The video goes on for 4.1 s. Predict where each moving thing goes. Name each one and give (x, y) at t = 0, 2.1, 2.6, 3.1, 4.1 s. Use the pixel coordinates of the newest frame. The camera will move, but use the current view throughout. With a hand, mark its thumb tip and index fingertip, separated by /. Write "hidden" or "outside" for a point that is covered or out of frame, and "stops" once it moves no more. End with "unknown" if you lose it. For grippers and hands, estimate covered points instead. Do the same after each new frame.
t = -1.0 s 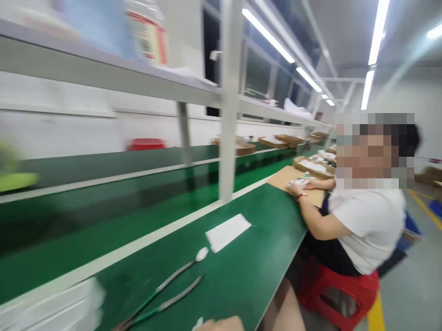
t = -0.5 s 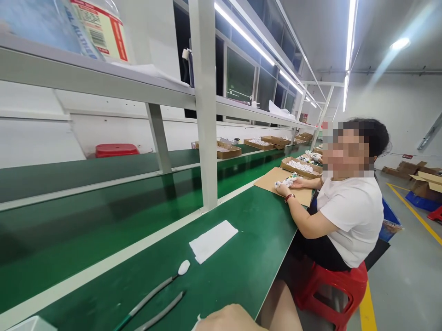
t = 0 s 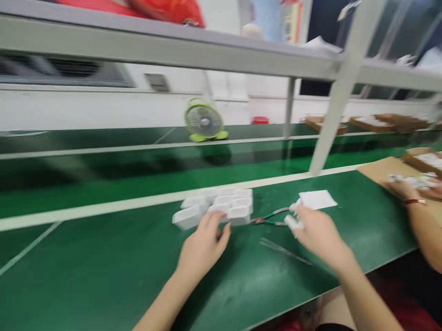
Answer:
small white wiping cloth: (294, 219) (285, 200) (286, 200) (282, 205) outside
right hand: (293, 220)/(293, 217) (286, 210)/(286, 202) (283, 210)/(283, 204) (290, 210)/(282, 204) outside

